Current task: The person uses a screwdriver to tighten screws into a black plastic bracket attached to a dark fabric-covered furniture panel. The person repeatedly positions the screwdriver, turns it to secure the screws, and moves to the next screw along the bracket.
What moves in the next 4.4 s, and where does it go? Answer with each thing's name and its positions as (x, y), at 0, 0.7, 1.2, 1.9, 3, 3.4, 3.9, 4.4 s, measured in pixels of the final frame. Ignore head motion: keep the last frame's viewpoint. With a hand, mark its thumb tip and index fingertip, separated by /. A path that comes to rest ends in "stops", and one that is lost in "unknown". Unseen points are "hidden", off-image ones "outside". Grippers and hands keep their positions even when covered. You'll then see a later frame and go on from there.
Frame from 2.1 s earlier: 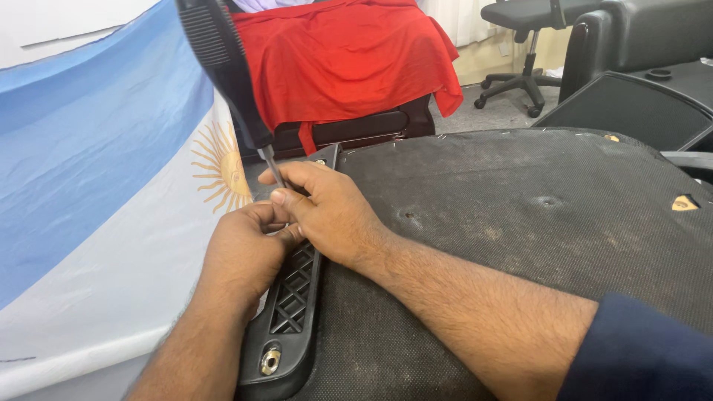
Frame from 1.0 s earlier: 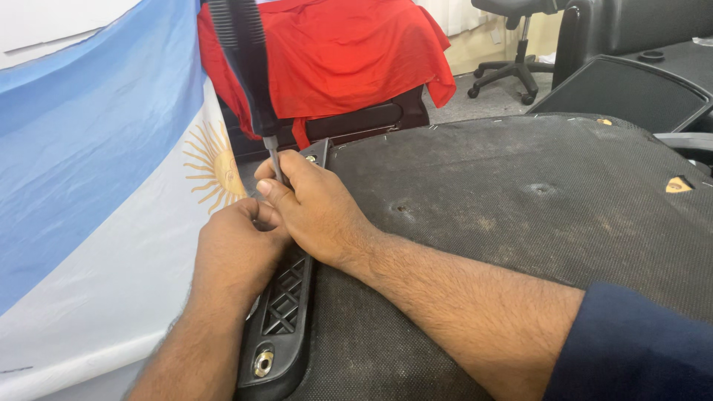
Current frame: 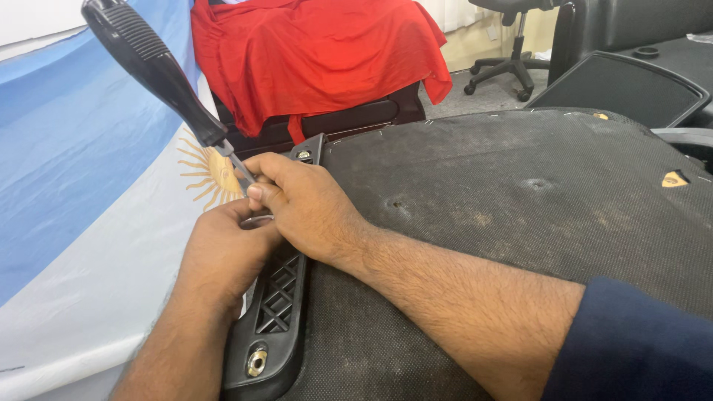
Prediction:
black-handled screwdriver: (200, 120) (231, 114) (215, 121) (236, 99) (209, 115) (212, 115) (196, 123) (222, 106)
left hand: (287, 220)/(284, 215) (286, 215)/(273, 220) (293, 223)/(290, 219) (286, 220)/(282, 220) (289, 222)/(271, 215) (291, 222)/(293, 216) (289, 218)/(287, 200) (285, 221)/(275, 226)
right hand: (253, 188)/(243, 171) (257, 182)/(257, 182) (256, 180)/(244, 174) (257, 173)/(252, 166) (248, 184)/(245, 173) (250, 180)/(246, 171) (252, 179)/(241, 176) (249, 179)/(248, 170)

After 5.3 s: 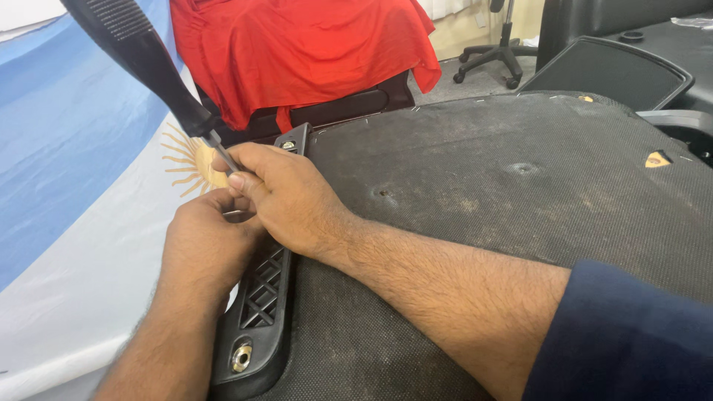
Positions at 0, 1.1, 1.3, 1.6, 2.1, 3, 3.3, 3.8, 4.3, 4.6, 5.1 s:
black-handled screwdriver: (187, 109) (171, 120) (178, 115) (198, 100) (190, 103) (203, 93) (206, 97) (179, 110) stops
left hand: (271, 220)/(261, 222) (269, 218)/(266, 211) (271, 212)/(261, 217) (267, 217)/(252, 219) (264, 220)/(266, 210) (272, 212)/(270, 207) (272, 215)/(257, 217) (269, 213)/(250, 205) (267, 207)/(252, 201) (270, 204)/(253, 208) (270, 207)/(251, 209)

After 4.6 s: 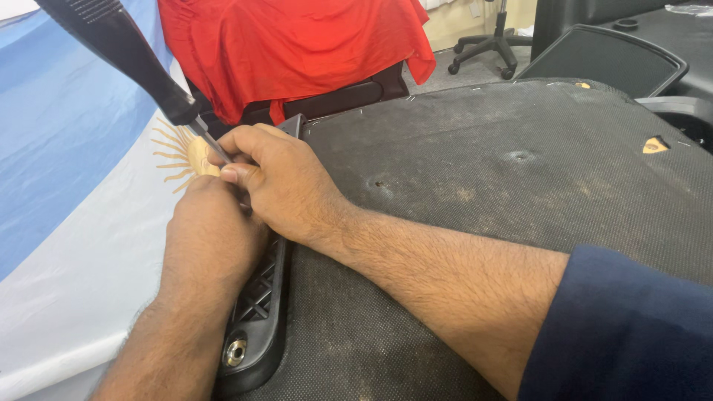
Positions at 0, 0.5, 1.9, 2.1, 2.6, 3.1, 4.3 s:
black-handled screwdriver: (172, 98) (168, 100) (465, 219) (474, 209) (474, 209) (474, 209) (392, 236)
brass-coloured screw: hidden hidden (512, 170) (567, 228) (588, 250) (547, 231) outside
left hand: (262, 198)/(245, 202) (262, 201)/(243, 204) (533, 175)/(513, 162) (585, 238)/(562, 224) (627, 262)/(603, 244) (554, 233)/(546, 217) (529, 268)/(515, 218)
right hand: (224, 169)/(218, 160) (221, 168)/(218, 160) (471, 302)/(503, 253) (543, 323)/(561, 281) (601, 286)/(603, 263) (560, 241)/(560, 237) outside

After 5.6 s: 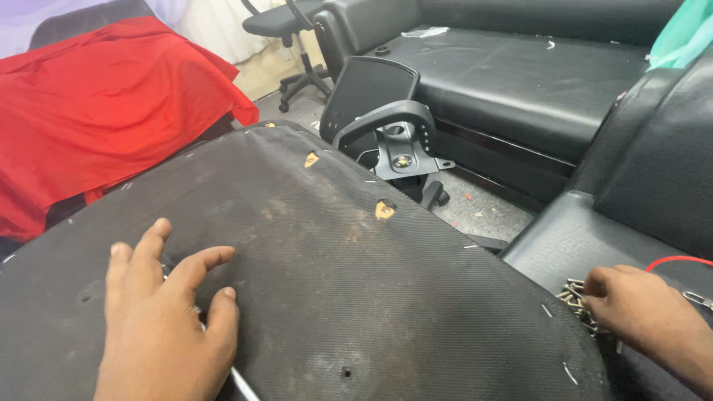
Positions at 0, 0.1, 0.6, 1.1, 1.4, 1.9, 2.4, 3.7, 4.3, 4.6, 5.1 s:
black-handled screwdriver: (200, 323) (199, 319) (195, 275) (125, 200) (102, 157) (43, 145) (34, 164) (25, 164) (29, 164) (28, 161) (32, 169)
left hand: (226, 292)/(224, 247) (211, 304)/(217, 251) (198, 267)/(118, 217) (100, 286)/(26, 278) (127, 310)/(62, 295) (132, 318)/(61, 307) (73, 227)/(73, 211) (62, 210)/(73, 199) (65, 215)/(67, 208) (66, 212)/(65, 207) (81, 216)/(72, 221)
right hand: (586, 299)/(591, 297) (562, 275)/(571, 269) (127, 212)/(172, 228) (33, 144)/(59, 105) outside/(27, 70) outside outside outside outside outside outside

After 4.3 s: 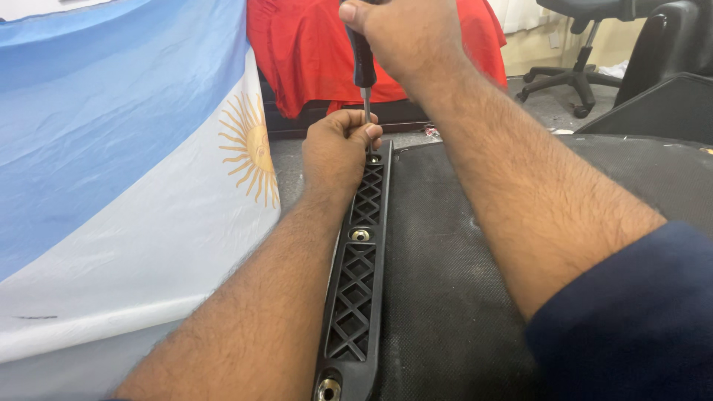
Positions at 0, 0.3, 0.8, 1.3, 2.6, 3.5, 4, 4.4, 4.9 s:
black-handled screwdriver: (364, 71) (364, 69) (361, 77) (351, 73) (342, 74) (342, 66) (349, 67) (333, 66) (328, 69)
brass-coloured screw: (373, 158) (375, 159) (375, 165) (370, 160) (358, 161) hidden hidden hidden hidden
left hand: (373, 128)/(372, 122) (376, 125)/(372, 121) (379, 134)/(368, 136) (377, 133)/(359, 135) (354, 147)/(356, 141) (361, 148)/(357, 136) (360, 151)/(353, 149) (358, 147)/(357, 144) (356, 145)/(345, 147)
right hand: (344, 16)/(365, 21) (332, 33)/(358, 32) (356, 18)/(354, 14) (341, 48)/(377, 9) (355, 124)/(350, 112) (352, 121)/(345, 109) (347, 128)/(343, 112) (350, 123)/(341, 113) (340, 126)/(340, 118)

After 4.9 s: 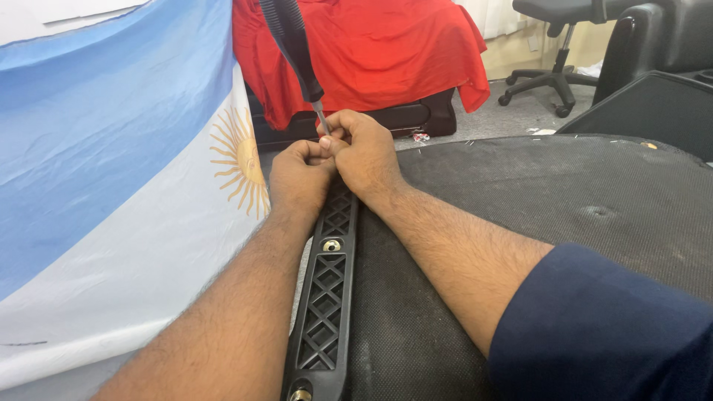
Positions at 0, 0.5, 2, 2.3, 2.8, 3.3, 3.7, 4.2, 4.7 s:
black-handled screwdriver: (310, 85) (335, 73) (328, 68) (315, 72) (320, 68) (310, 71) (321, 67) stops
left hand: (339, 157)/(330, 159) (345, 154)/(341, 148) (345, 153)/(338, 149) (343, 153)/(338, 145) (341, 152)/(336, 150) stops
right hand: (322, 139)/(323, 131) (338, 126)/(330, 105) (331, 124)/(329, 118) (332, 122)/(327, 109) (324, 126)/(327, 115) (328, 122)/(327, 112) (340, 118)/(329, 107) (326, 118)/(327, 105) (331, 118)/(330, 103)

